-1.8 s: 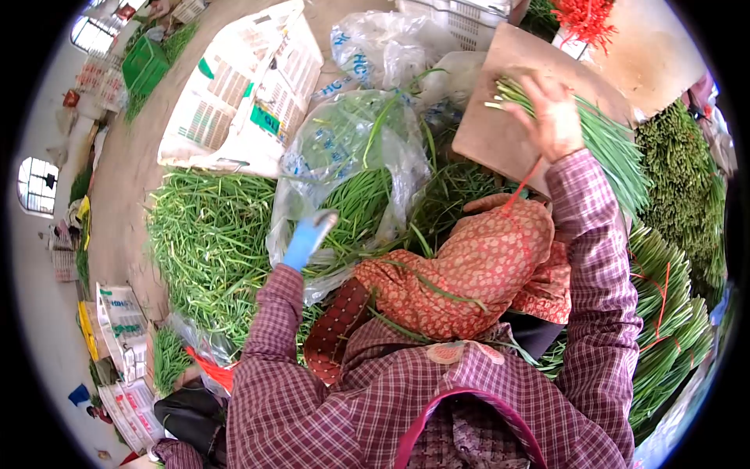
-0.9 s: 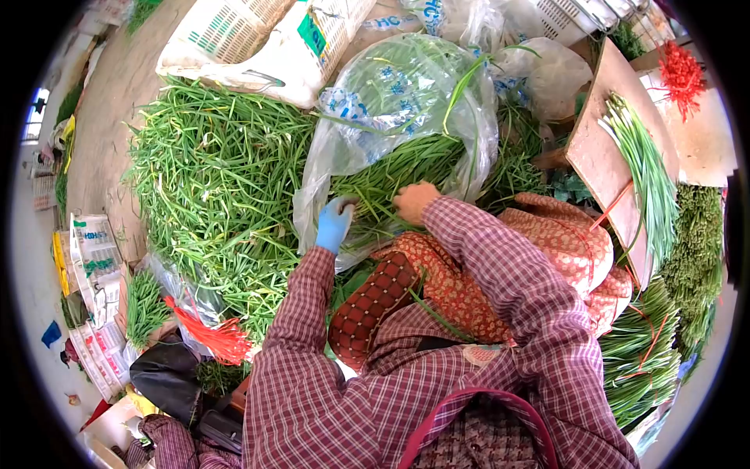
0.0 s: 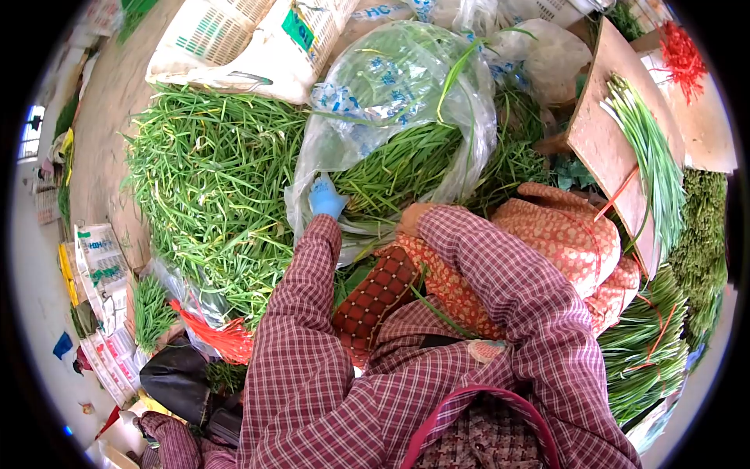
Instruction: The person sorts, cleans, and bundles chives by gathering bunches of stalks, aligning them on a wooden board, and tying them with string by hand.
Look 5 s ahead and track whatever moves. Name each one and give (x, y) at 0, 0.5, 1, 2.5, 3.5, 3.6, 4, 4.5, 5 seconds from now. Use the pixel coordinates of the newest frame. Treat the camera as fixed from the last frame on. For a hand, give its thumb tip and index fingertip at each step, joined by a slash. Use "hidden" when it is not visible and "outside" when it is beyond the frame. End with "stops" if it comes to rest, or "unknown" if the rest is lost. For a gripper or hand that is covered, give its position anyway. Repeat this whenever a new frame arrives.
bunch of green chives: hidden (400, 159) (400, 159) (437, 150) (619, 117) (565, 169) (632, 375) outside (630, 372)
large clear plastic bag with blue print: (396, 121) (396, 118) (402, 116) (473, 201) stops
left hand: (346, 197)/(325, 176) (347, 193)/(329, 179) (333, 174)/(319, 148) (385, 178)/(383, 168) (398, 169)/(371, 150) (401, 184)/(382, 153) (543, 462)/(691, 263) (477, 349)/(522, 292) (489, 258)/(495, 238)
right hand: (394, 233)/(412, 229) (395, 234)/(405, 228) (363, 182)/(362, 194) (397, 171)/(412, 175) (574, 217)/(562, 183) (562, 223)/(575, 176) (586, 262)/(576, 216) (619, 331)/(600, 257) (608, 263)/(605, 142)

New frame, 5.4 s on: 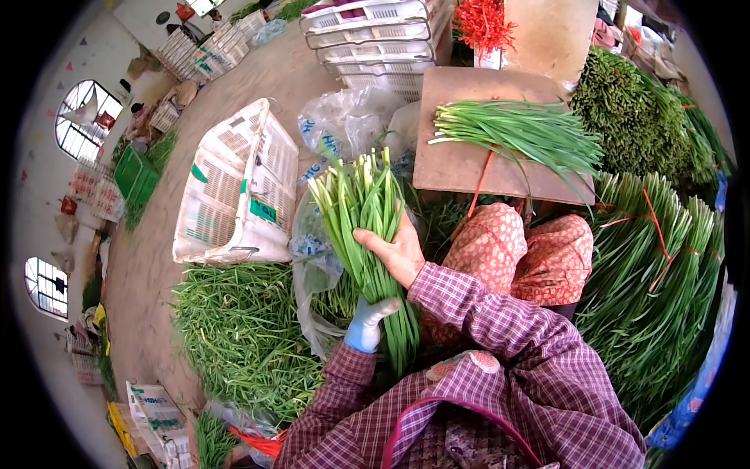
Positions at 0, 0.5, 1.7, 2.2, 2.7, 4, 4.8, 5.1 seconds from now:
bunch of green chives: (369, 249) (357, 239) (339, 245) (335, 245) (341, 251) (319, 250) (333, 248) (342, 245)
left hand: (395, 303)/(385, 277) (368, 288)/(372, 279) (345, 296)/(348, 282) (349, 296)/(349, 279) (349, 298)/(353, 282) (326, 295)/(338, 295) (345, 295)/(350, 278) (354, 294)/(358, 280)
right hand: (357, 234)/(374, 196) (374, 156)/(376, 139) (429, 99)/(436, 91) (370, 201)/(383, 171) (386, 151)/(392, 140) (359, 224)/(363, 206) (350, 201)/(349, 180) (357, 194)/(360, 177)

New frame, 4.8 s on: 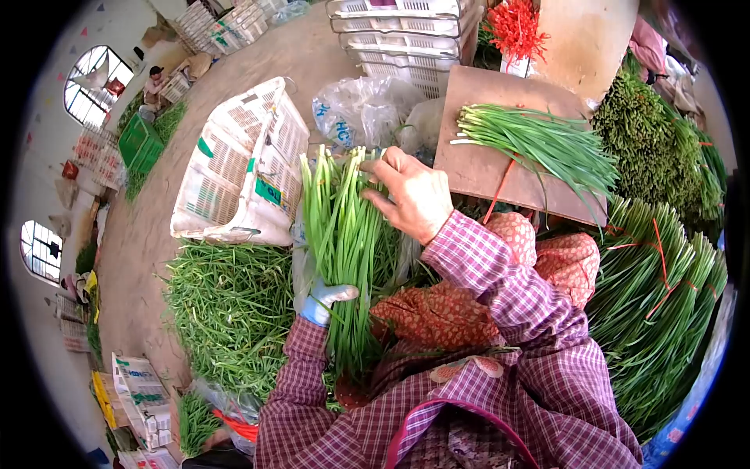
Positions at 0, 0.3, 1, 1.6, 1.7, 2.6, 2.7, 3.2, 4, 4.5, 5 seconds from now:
bunch of green chives: (343, 240) (352, 238) (340, 237) (355, 230) (353, 234) (360, 223) (356, 226) (334, 226) (341, 219) (334, 217) (324, 226)
left hand: (352, 290)/(357, 272) (359, 290)/(364, 275) (351, 283)/(339, 257) (354, 275)/(340, 251) (349, 278)/(335, 253) (358, 271)/(343, 247) (354, 274)/(339, 247) (341, 274)/(323, 245) (341, 266)/(320, 236) (312, 255)/(290, 222) (290, 260)/(277, 225)
right hand: (371, 195)/(373, 173) (378, 188)/(383, 171) (401, 158)/(424, 145) (396, 181)/(406, 174) (420, 165)/(425, 161) (407, 163)/(406, 159) (430, 141)/(431, 137) (374, 199)/(392, 186) (384, 173)/(393, 169) (388, 173)/(391, 166) (499, 149)/(507, 152)

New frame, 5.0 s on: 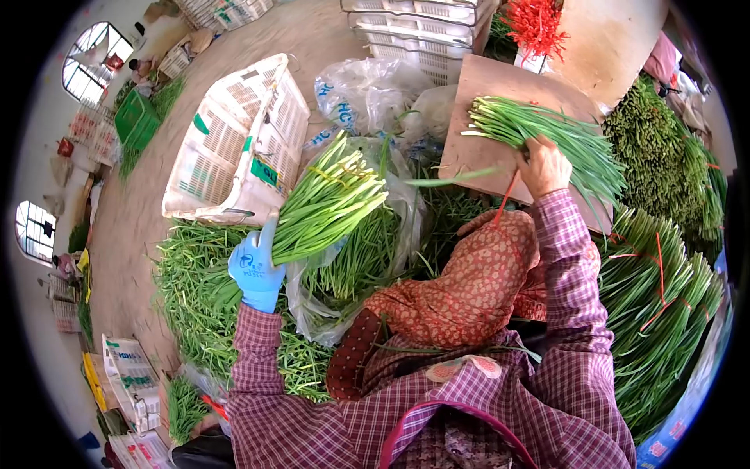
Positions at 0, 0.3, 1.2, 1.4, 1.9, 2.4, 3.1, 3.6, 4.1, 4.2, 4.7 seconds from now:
bunch of green chives: (322, 215) (334, 217) (345, 223) (326, 228) (343, 237) (344, 230) (323, 209) (317, 220) (342, 223) (348, 228) (362, 234)
left hand: (285, 248)/(273, 212) (279, 251)/(286, 209) (292, 248)/(301, 212) (274, 254)/(283, 218) (286, 258)/(306, 218) (293, 254)/(302, 218) (298, 253)/(281, 217) (321, 268)/(328, 254) (346, 275)/(350, 262) (350, 275)/(353, 258) (367, 282)/(371, 276)
right hand: (514, 146)/(522, 151) (408, 174)/(431, 166) (406, 185)/(421, 182) (467, 187)/(480, 182) (381, 180)/(384, 170) (420, 183)/(441, 176) (459, 185)/(469, 181) (443, 204)/(442, 180) (390, 167)/(402, 154) (379, 171)/(394, 159) (376, 179)/(388, 175)

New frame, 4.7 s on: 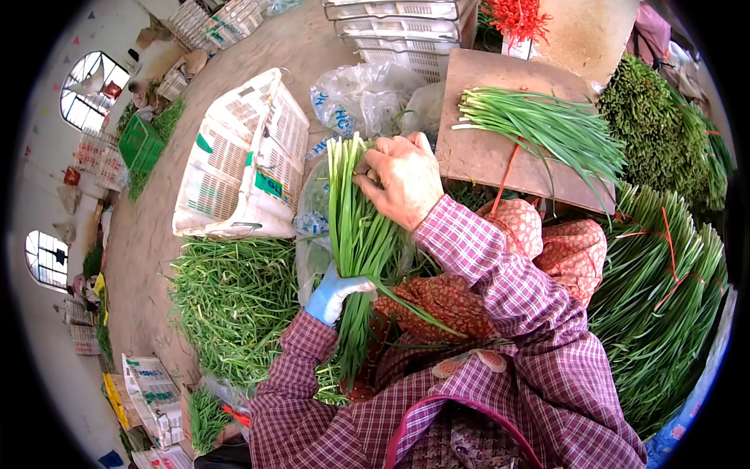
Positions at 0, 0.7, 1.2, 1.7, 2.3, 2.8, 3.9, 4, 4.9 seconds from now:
bunch of green chives: (361, 234) (349, 233) (346, 235) (346, 233) (335, 236) (313, 232) (334, 233) (333, 235) (347, 235)
left hand: (368, 281)/(372, 275) (355, 273)/(368, 266) (356, 280)/(371, 260) (349, 284)/(365, 284) (337, 272)/(360, 270) (304, 246)/(323, 244) (343, 268)/(363, 265) (343, 271)/(364, 266) (324, 267)/(373, 254)
right hand: (365, 180)/(376, 175) (404, 226)/(407, 218) (383, 226)/(391, 213) (399, 178)/(411, 173) (499, 96)/(490, 91) (429, 289)/(418, 260) (358, 196)/(367, 182) (358, 205)/(369, 187) (381, 273)/(379, 269)

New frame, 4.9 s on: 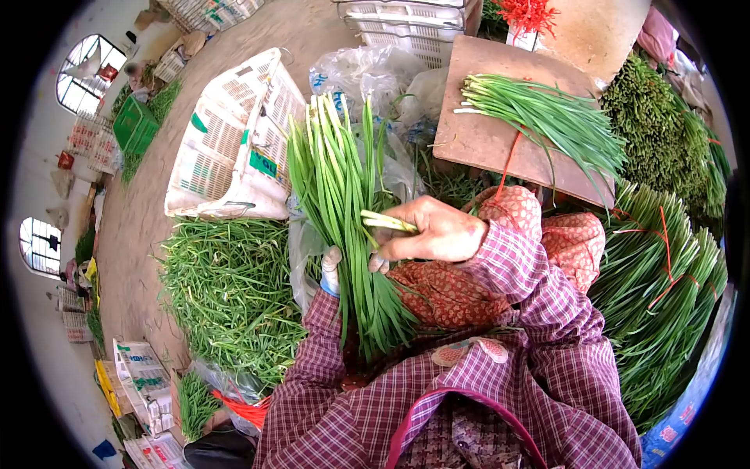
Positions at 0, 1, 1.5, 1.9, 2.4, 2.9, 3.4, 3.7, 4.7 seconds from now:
bunch of green chives: (346, 213) (328, 221) (423, 174) (489, 213) (467, 223) (440, 238) (445, 243) (359, 269) (358, 244)
left hand: (321, 246)/(372, 234) (323, 246)/(348, 244) (435, 209)/(449, 212) (510, 271)/(501, 242) (329, 215)/(355, 173) (384, 166)/(402, 151) (388, 166)/(401, 158) (232, 155)/(249, 148) (244, 151)/(255, 137)
right hand: (382, 252)/(380, 248) (459, 177)/(450, 166) (454, 69)/(418, 89) (498, 148)/(467, 141) (466, 171)/(434, 146) (406, 193)/(395, 147) (420, 174)/(415, 149) (591, 66)/(578, 62) (411, 228)/(413, 202)

